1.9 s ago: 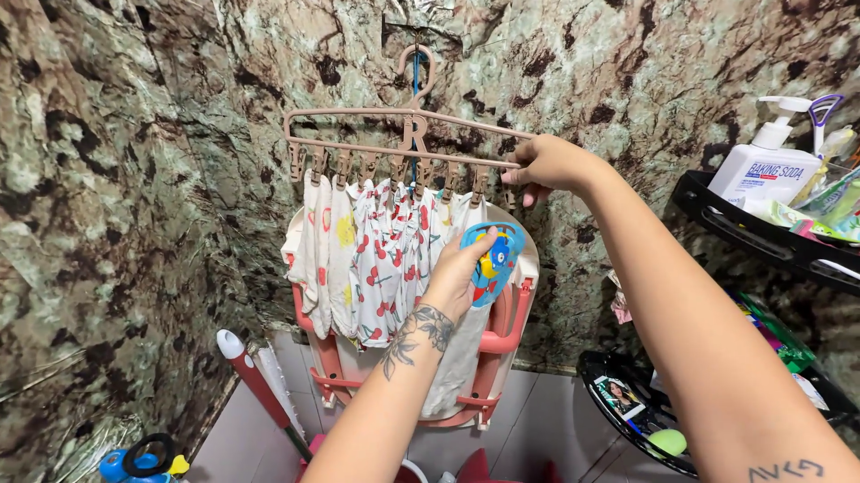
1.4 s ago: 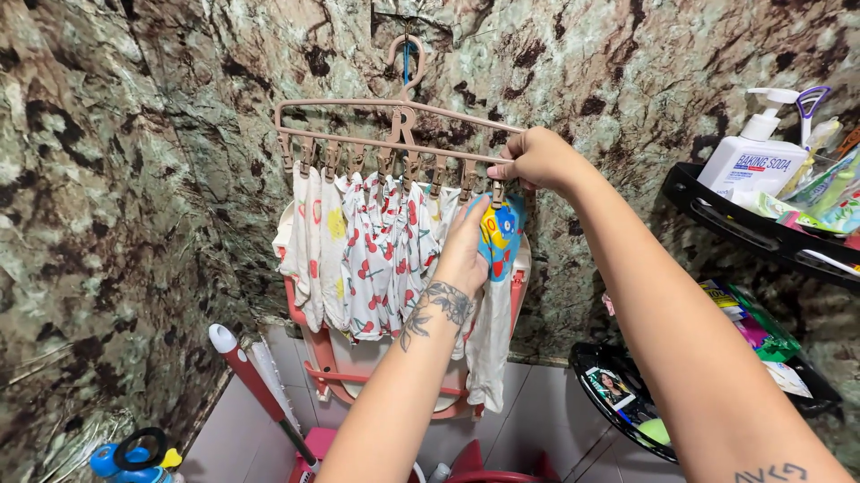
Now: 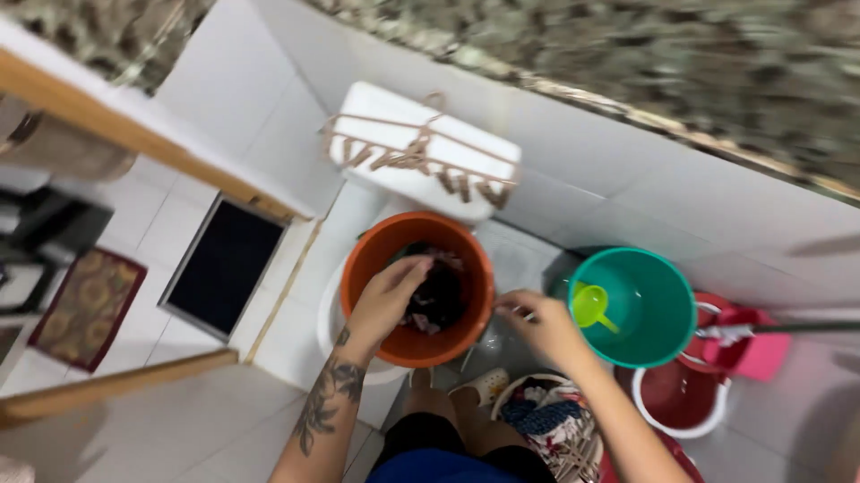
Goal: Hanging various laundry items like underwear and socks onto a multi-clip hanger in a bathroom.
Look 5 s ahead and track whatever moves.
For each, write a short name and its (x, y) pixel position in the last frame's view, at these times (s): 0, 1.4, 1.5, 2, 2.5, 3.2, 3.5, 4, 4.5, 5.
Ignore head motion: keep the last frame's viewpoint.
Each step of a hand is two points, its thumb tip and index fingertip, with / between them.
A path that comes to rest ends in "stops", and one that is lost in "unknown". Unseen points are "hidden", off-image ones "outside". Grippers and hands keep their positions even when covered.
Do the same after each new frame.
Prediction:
white cloth with pink dinosaur top: hidden (450, 256) (486, 254) (830, 434) outside outside hidden hidden hidden hidden
left hand: (421, 267)/(433, 262) (372, 218)/(387, 224) (385, 203)/(405, 206) (855, 261)/outside outside unknown
right hand: (502, 313)/(497, 304) (530, 286)/(532, 278) (607, 292)/(597, 276) outside outside unknown

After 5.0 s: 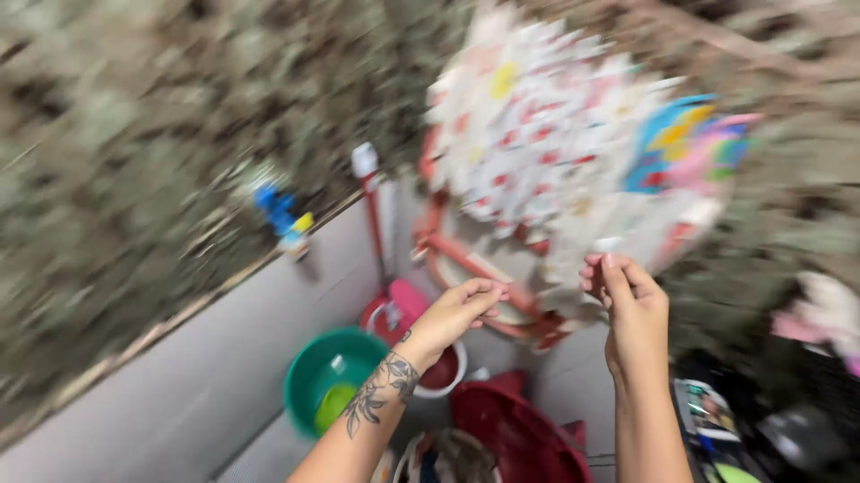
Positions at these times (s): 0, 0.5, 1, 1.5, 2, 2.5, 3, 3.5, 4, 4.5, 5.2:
left hand: (492, 290)/(503, 289) outside outside outside outside outside outside outside outside outside outside
right hand: (609, 259)/(591, 260) outside outside outside outside outside outside outside outside outside outside

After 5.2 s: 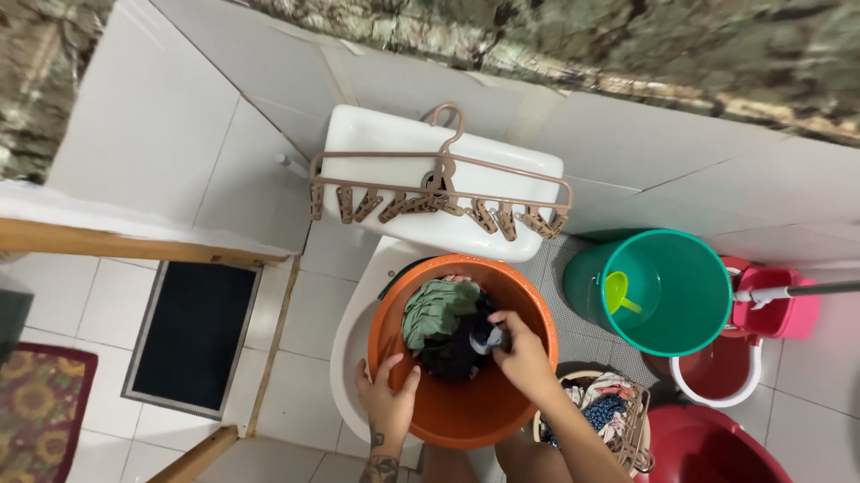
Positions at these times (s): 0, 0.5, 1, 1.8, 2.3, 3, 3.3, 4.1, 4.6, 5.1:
navy blue underwear: (481, 333) (516, 357) (809, 397) outside outside outside outside hidden hidden hidden
left hand: (416, 369)/(399, 357) (484, 354)/(496, 367) outside/(859, 377) unknown
right hand: (492, 348)/(496, 321) (560, 418)/(559, 412) outside outside unknown

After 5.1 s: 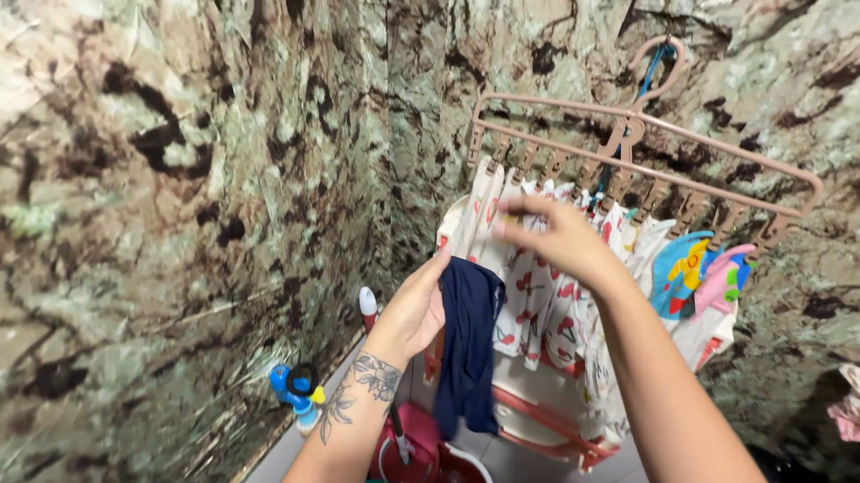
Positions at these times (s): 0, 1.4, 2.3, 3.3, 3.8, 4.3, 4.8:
tan plastic multi-clip hanger: (623, 140) (620, 143) hidden outside outside outside outside
white cloth with pink dinosaur top: (709, 311) hidden hidden hidden hidden hidden outside
navy blue underwear: (466, 342) (452, 227) (391, 404) outside outside outside outside
left hand: (441, 251)/(465, 247) (440, 192)/(442, 190) (435, 426)/(371, 379) outside outside outside outside
right hand: (500, 228)/(500, 208) (625, 108)/(652, 110) unknown

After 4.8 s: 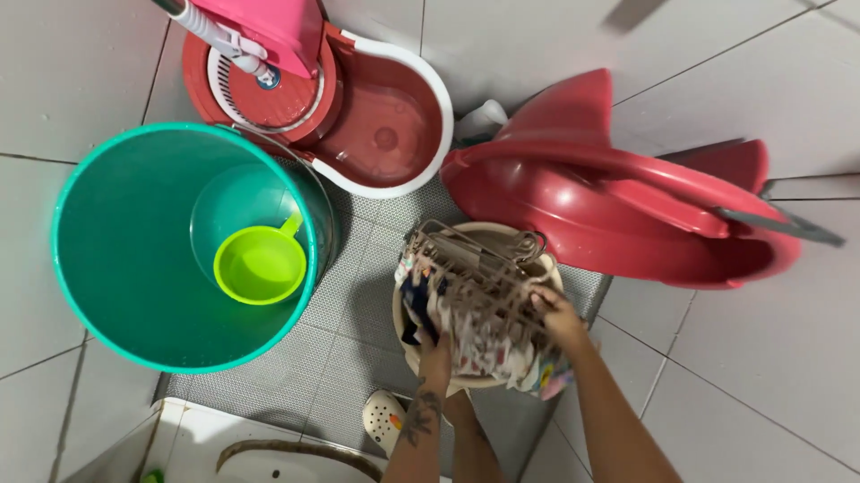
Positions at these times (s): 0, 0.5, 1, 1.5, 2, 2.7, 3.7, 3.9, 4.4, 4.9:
tan plastic multi-clip hanger: (490, 284) (498, 305) hidden hidden hidden hidden hidden hidden hidden hidden
navy blue underwear: (418, 306) (420, 326) hidden hidden hidden hidden hidden hidden hidden hidden
left hand: (444, 332)/(421, 328) (457, 385)/(452, 370) outside unknown
right hand: (533, 300)/(530, 292) (534, 370)/(536, 349) outside unknown

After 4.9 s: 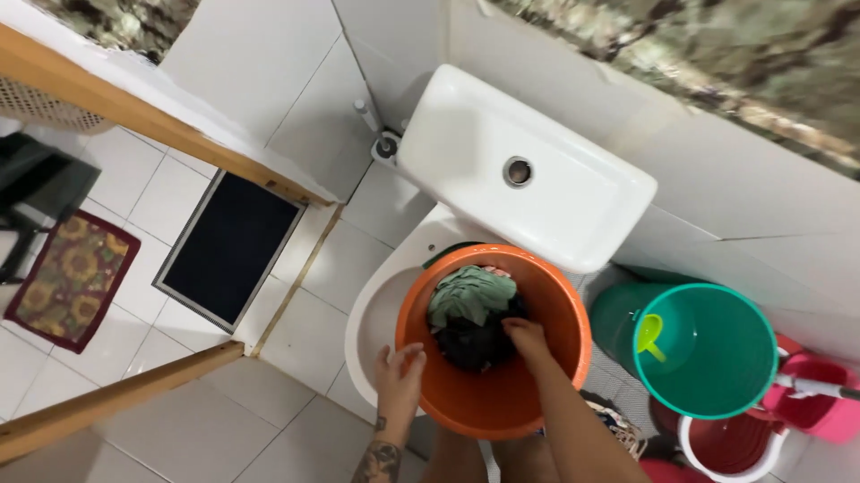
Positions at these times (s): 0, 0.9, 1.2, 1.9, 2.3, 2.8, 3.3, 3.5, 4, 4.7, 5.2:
dark gray boxer briefs: (477, 342) (505, 361) (565, 414) hidden hidden hidden hidden hidden hidden hidden hidden
left hand: (420, 354)/(419, 348) (440, 357)/(429, 348) (502, 376)/(500, 334) outside unknown
right hand: (503, 328)/(499, 325) (509, 401)/(505, 379) (622, 481)/(605, 431) unknown

